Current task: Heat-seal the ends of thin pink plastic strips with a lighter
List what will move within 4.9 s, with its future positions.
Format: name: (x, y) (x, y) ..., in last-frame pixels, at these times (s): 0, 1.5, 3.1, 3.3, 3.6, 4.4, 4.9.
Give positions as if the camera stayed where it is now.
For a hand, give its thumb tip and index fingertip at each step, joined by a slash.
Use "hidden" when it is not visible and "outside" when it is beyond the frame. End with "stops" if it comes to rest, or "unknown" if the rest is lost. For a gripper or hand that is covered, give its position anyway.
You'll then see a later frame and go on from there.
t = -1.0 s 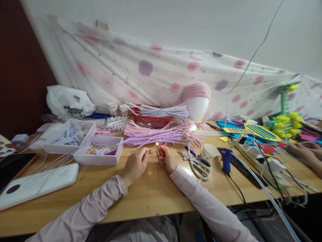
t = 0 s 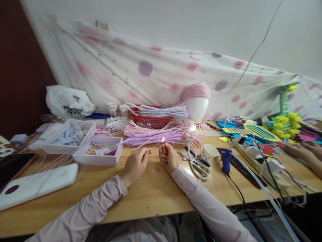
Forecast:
red lighter: (164, 149) (159, 153) (159, 153) (159, 153) (169, 145) (161, 151) (164, 148)
thin pink plastic strip: (152, 147) (151, 149) (151, 152) (151, 151) (151, 151) (150, 152) (151, 154)
right hand: (164, 143)/(162, 152) (157, 146)/(160, 156) (157, 146)/(158, 155) (157, 145)/(157, 155) (170, 138)/(167, 147) (152, 150)/(151, 152) (156, 146)/(159, 148)

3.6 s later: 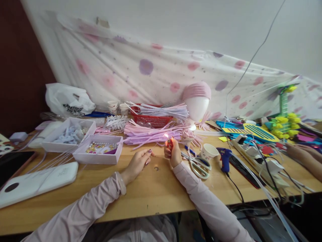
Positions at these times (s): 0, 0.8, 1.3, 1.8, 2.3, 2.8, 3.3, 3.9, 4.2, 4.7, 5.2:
red lighter: (170, 145) (161, 150) (164, 147) (162, 151) (163, 152) (158, 152) (162, 150) (156, 152) stops
thin pink plastic strip: (151, 150) (151, 151) (151, 153) (141, 147) (143, 145) stops
left hand: (153, 150)/(154, 156) (151, 149)/(152, 156) (154, 154)/(153, 160) (147, 150)/(146, 157) (143, 146)/(143, 156) (143, 146)/(144, 156) (144, 147)/(144, 156) (145, 148)/(144, 156) (145, 148)/(145, 156) (146, 149)/(145, 156) (148, 150)/(146, 157)
right hand: (170, 137)/(167, 146) (152, 150)/(152, 151) (157, 145)/(159, 147) (160, 143)/(159, 154) (161, 146)/(161, 154) (156, 146)/(156, 155) (161, 143)/(159, 151) (154, 147)/(156, 154) stops

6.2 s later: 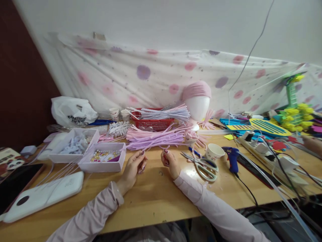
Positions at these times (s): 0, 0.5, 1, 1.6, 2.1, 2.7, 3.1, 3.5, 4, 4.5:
red lighter: (166, 154) (164, 155) (165, 156) (161, 158) (166, 155) (173, 147) (177, 146) (181, 144) (183, 143) (183, 142)
thin pink plastic strip: (148, 149) (144, 151) (145, 152) (151, 160) (157, 165) (153, 146) (152, 138) (152, 140) (151, 139) (155, 141)
left hand: (146, 154)/(145, 160) (142, 153)/(143, 157) (144, 156)/(146, 157) (153, 159)/(152, 163) (159, 169)/(158, 171) (141, 150)/(143, 147) (134, 135)/(138, 123) (128, 136)/(133, 137) (125, 135)/(128, 133) (134, 143)/(137, 143)
right hand: (164, 149)/(165, 161) (163, 150)/(165, 161) (158, 153)/(161, 161) (151, 158)/(152, 163) (155, 154)/(158, 158) (163, 148)/(167, 152) (167, 145)/(169, 149) (172, 140)/(172, 145) (173, 139)/(173, 144) (174, 139)/(174, 144)

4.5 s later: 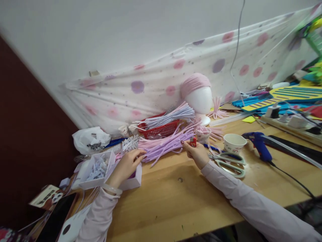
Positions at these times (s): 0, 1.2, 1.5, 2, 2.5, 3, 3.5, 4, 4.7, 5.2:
red lighter: (193, 143) (186, 152) (186, 152) (188, 149) (184, 153) (185, 153) (188, 149) (182, 154) (181, 155) (192, 146)
thin pink plastic strip: (164, 149) (159, 156) (161, 157) (163, 157) stops
left hand: (144, 156)/(148, 155) (148, 163)/(150, 161) (151, 165)/(154, 164) (153, 167)/(156, 164) stops
right hand: (181, 142)/(185, 146) (185, 145)/(185, 155) (184, 145)/(184, 154) (187, 143)/(186, 152) (182, 146)/(183, 155) (182, 145)/(183, 155) (187, 142)/(186, 152) (180, 147)/(182, 157) (179, 148)/(181, 158) (191, 139)/(190, 149)

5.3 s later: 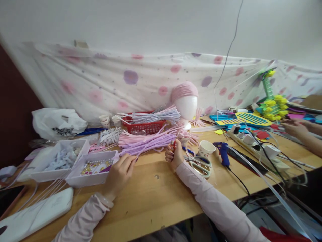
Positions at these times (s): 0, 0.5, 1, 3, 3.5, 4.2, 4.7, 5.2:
red lighter: (174, 147) (171, 148) (164, 153) hidden hidden (179, 145) (174, 149) (173, 149)
thin pink plastic strip: (145, 153) (146, 153) (145, 153) (125, 169) (81, 175) hidden hidden hidden
left hand: (134, 160)/(138, 159) (134, 160)/(139, 158) (133, 161)/(138, 158) (119, 171)/(122, 172) (90, 160)/(91, 163) (55, 164)/(56, 164) (66, 166)/(69, 166) (74, 161)/(75, 165)
right hand: (174, 139)/(171, 148) (170, 143)/(169, 149) (163, 145)/(164, 155) unknown

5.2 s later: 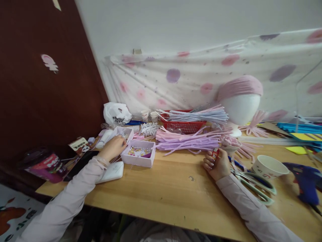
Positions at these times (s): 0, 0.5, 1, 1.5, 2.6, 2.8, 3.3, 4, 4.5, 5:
red lighter: (215, 155) (214, 155) (208, 153) (209, 154) (210, 154) (205, 155) (209, 157) (208, 158) (203, 158) (197, 161)
thin pink plastic strip: (120, 152) (120, 141) (190, 132) (188, 150) (195, 155) (191, 153) (183, 151) (188, 152) stops
left hand: (125, 144)/(125, 147) (121, 136)/(122, 137) (180, 135)/(190, 132) (178, 155)/(187, 151) (191, 159)/(191, 158) (185, 157)/(186, 156) (178, 153)/(178, 152) (180, 155)/(180, 154) stops
right hand: (215, 149)/(213, 154) (213, 148)/(211, 154) (207, 147)/(202, 153) (198, 150)/(197, 151) (199, 151)/(201, 156) (202, 147)/(197, 155) (206, 151)/(207, 161) (206, 150)/(206, 159) (202, 152)/(202, 161) (195, 153)/(196, 164)

